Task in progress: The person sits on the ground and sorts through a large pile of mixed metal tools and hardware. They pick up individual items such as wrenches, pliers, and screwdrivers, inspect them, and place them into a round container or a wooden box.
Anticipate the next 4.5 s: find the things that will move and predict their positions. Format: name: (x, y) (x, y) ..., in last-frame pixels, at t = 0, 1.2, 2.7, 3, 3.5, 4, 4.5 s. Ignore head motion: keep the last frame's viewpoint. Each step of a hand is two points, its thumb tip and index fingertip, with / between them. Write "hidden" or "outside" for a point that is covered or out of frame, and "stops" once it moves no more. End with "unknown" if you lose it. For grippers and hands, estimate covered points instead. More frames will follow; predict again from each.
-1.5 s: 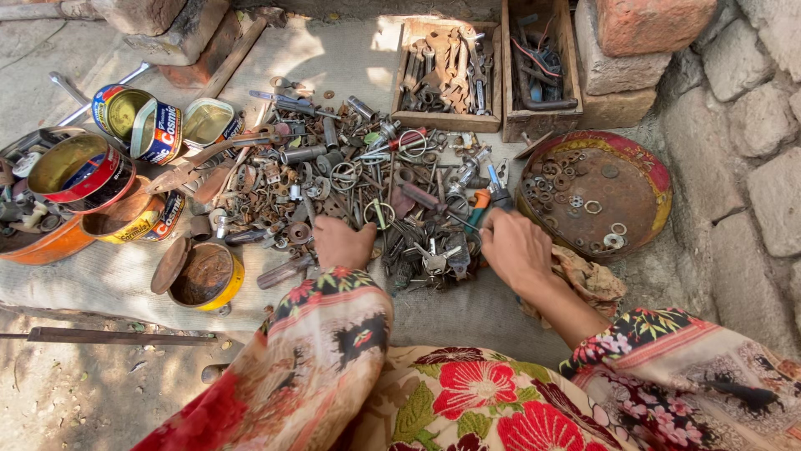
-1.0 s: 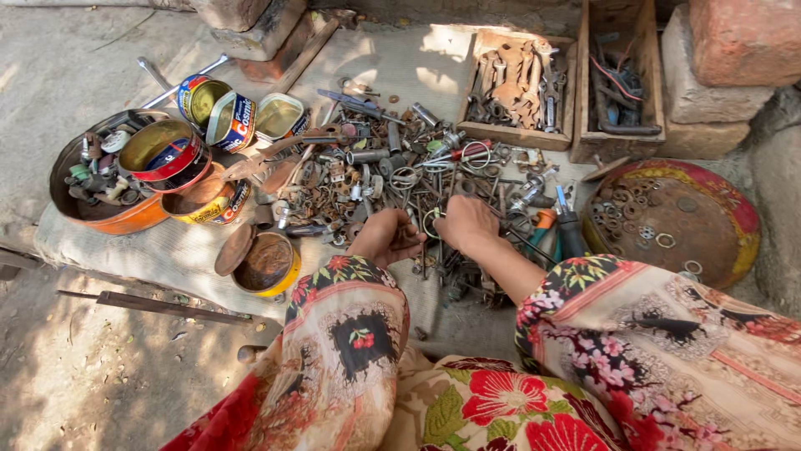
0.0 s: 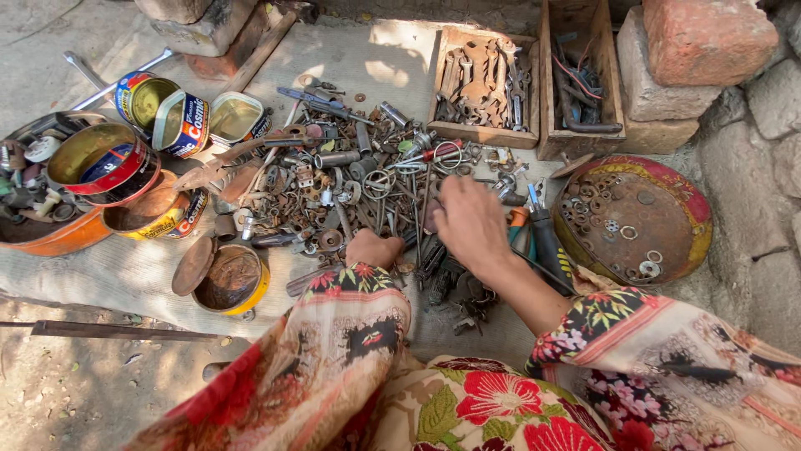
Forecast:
bundle of thin hex keys: hidden (381, 183) (455, 115) (445, 67) (466, 80) (541, 84) (545, 67)
long thin steel rods: (418, 219) (419, 198) (530, 91) (541, 99) (532, 124) (574, 93) (590, 47)
left hand: (397, 244)/(380, 254) (392, 195)/(397, 218) (494, 126)/(480, 136) (465, 73)/(471, 99) (473, 87)/(483, 112) (549, 91)/(549, 116) (559, 78)/(550, 71)
right hand: (438, 214)/(452, 203) (448, 187)/(438, 192) (548, 143)/(535, 152) (538, 136)/(538, 155) (530, 167)/(529, 173) (578, 124)/(564, 140) (585, 85)/(587, 69)

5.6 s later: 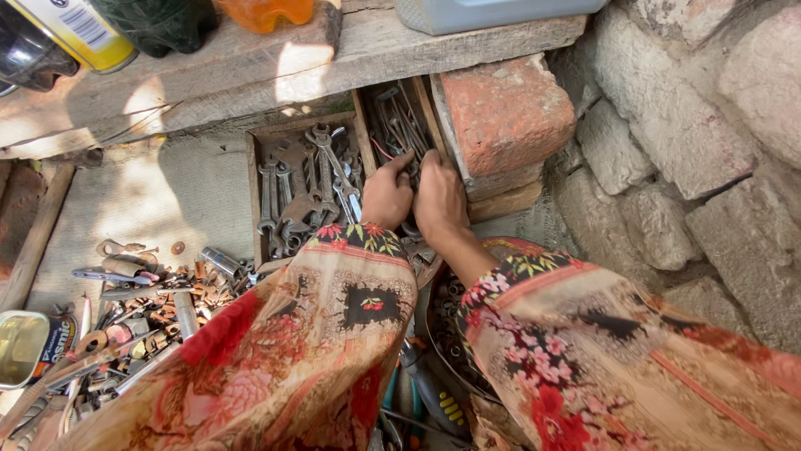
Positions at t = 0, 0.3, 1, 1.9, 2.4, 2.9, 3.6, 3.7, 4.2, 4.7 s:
curved rusty metal bar: hidden hidden hidden hidden hidden hidden (150, 407) (140, 408) (163, 367) (350, 195)
thin rusty bent rod: hidden hidden hidden hidden hidden hidden (172, 378) (161, 372) (239, 305) (406, 180)
left hand: (404, 175)/(410, 150) (404, 179)/(412, 150) (417, 181)/(418, 147) (203, 410)/(178, 412) (207, 415)/(208, 424) (197, 397)/(208, 392) (190, 420)/(186, 428) (193, 422)/(190, 431) (216, 448)/(214, 449) (366, 255)/(352, 264)
right hand: (430, 179)/(430, 170) (435, 182)/(433, 172) (433, 206)/(433, 169) (245, 404)/(241, 398) (224, 409)/(245, 375) (235, 397)/(243, 371) (211, 377)/(237, 391) (208, 374)/(223, 394) (288, 336)/(287, 349) (426, 210)/(420, 228)

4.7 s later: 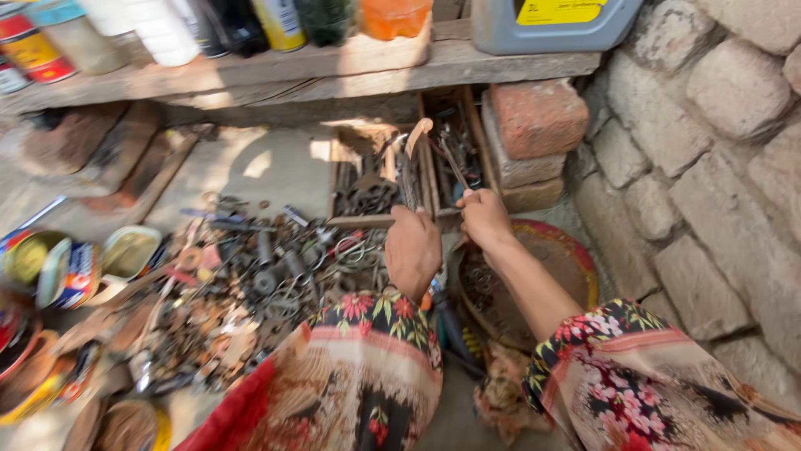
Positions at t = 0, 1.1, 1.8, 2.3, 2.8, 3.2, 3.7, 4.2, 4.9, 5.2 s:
curved rusty metal bar: (411, 165) (445, 147) (458, 151) stops
thin rusty bent rod: (453, 163) (455, 137) hidden hidden hidden hidden hidden hidden hidden hidden
thin dark metal rods: hidden hidden hidden hidden (233, 284) (240, 283) (245, 285) (248, 279) (277, 331) (304, 352)
left hand: (418, 205)/(404, 218) (446, 203)/(447, 172) (313, 292)/(300, 272) (219, 306)/(204, 304) (187, 329)/(176, 332) (180, 325)/(162, 315) (162, 313)/(153, 316) (251, 312)/(248, 316) (303, 352)/(295, 345) (290, 339)/(313, 344)
right hand: (466, 187)/(459, 204) (455, 187)/(455, 167) (315, 287)/(304, 275) (235, 273)/(213, 255) (270, 282)/(266, 288) (280, 298)/(269, 304) (278, 299)/(267, 304) (261, 299)/(262, 313) (289, 328)/(291, 337) (321, 354)/(312, 342)

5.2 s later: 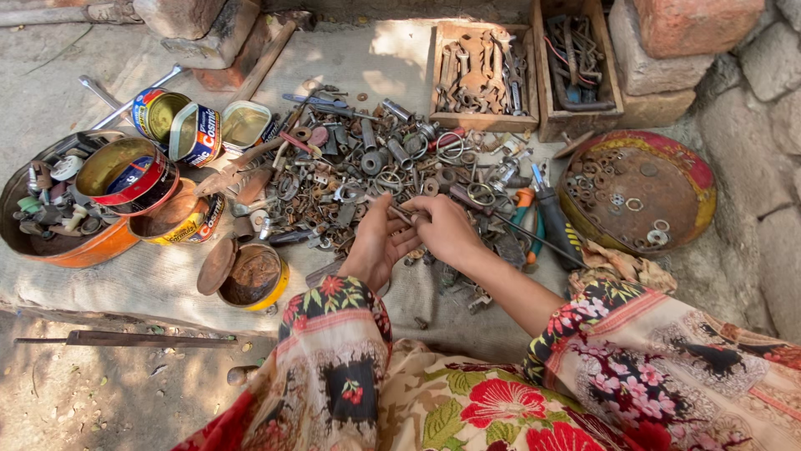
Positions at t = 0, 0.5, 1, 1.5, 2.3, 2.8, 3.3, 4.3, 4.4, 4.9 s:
thin dark metal rods: (400, 215) (392, 219) (366, 198) (403, 190) (386, 209) (375, 203) (323, 160) (307, 152) stops
short dark metal tool: hidden hidden hidden hidden (327, 113) (327, 113) (327, 113) (335, 120) (340, 124) (343, 144)
left hand: (390, 201)/(408, 211) (374, 202)/(388, 208) (359, 187)/(371, 192) (398, 179)/(413, 180) (377, 189)/(387, 201) (367, 189)/(379, 201) (321, 165)/(337, 180) (323, 170)/(329, 181) (324, 167)/(336, 178) (319, 159)/(333, 169)
right hand: (419, 217)/(408, 208) (429, 220)/(426, 218) (458, 181)/(458, 177) (442, 184)/(437, 196) (458, 186)/(460, 187) (465, 186)/(469, 186) (368, 137)/(368, 132) (376, 163)/(354, 151) (373, 162)/(357, 156) (378, 154)/(375, 158)

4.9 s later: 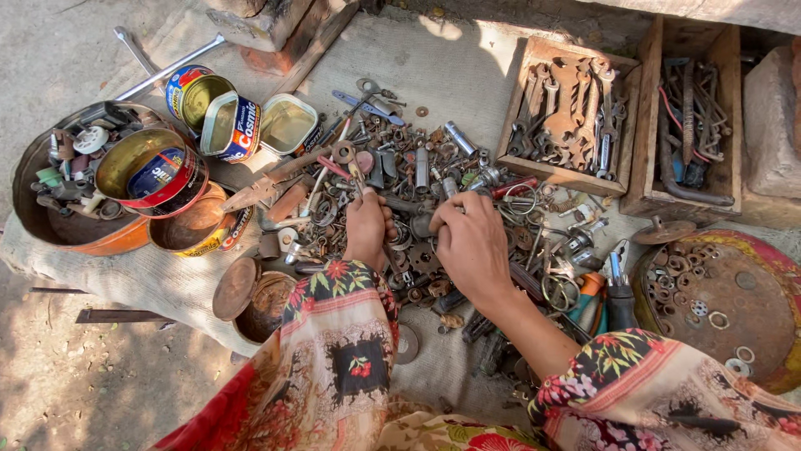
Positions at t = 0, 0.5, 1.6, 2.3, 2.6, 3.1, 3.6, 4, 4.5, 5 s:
thin dark metal rods: (362, 188) (374, 187) (646, 195) (745, 130) (795, 123) hidden hidden hidden hidden hidden
left hand: (369, 188)/(382, 201) (388, 188)/(402, 198) (628, 172)/(625, 179) (625, 191)/(619, 192) (604, 217)/(600, 216) (477, 281)/(478, 274) (292, 274)/(300, 269) (210, 268)/(228, 264) (232, 288)/(251, 285) (304, 306)/(318, 307)
right hand: (447, 224)/(441, 226) (405, 221)/(404, 244) (645, 230)/(625, 246) (708, 152)/(722, 144) (668, 240)/(685, 221) (511, 337)/(505, 323) (304, 329)/(306, 316) (237, 311)/(245, 304) (288, 306)/(301, 294) (367, 354)/(376, 347)

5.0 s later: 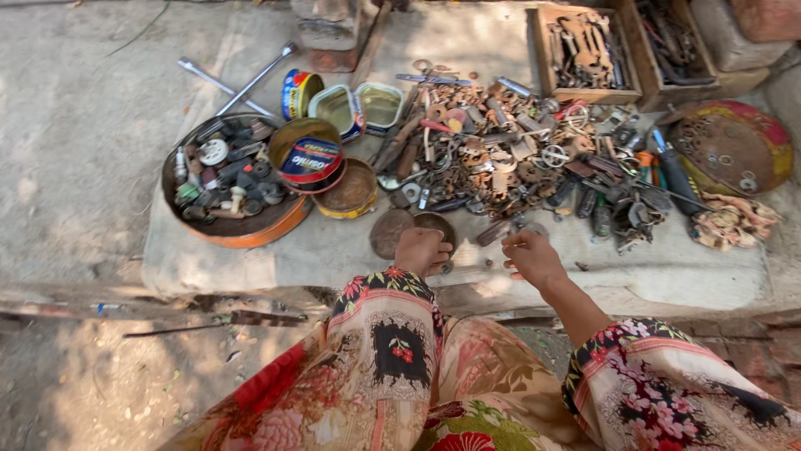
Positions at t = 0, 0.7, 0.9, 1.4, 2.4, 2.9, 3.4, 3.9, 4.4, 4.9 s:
bunch of old keys: (638, 215) (632, 199) (635, 203) (628, 191) (233, 159) (234, 159) (224, 175) (260, 182) (272, 183) (267, 177)
left hand: (440, 232)/(444, 236) (533, 201)/(534, 205) (548, 213)/(548, 217) (563, 192)/(556, 200) (188, 128)/(214, 133) (207, 120)/(220, 123) (198, 154)/(220, 157) (265, 204)/(244, 172) (282, 228)/(265, 173) (278, 224)/(264, 173)
right hand: (506, 248)/(505, 248) (604, 214)/(654, 217) (609, 214)/(652, 226) (640, 176)/(635, 187) (282, 173)/(283, 174) (279, 170)/(289, 181) (254, 151)/(268, 154) (279, 210)/(291, 168) (290, 219)/(295, 190) (281, 218)/(283, 183)

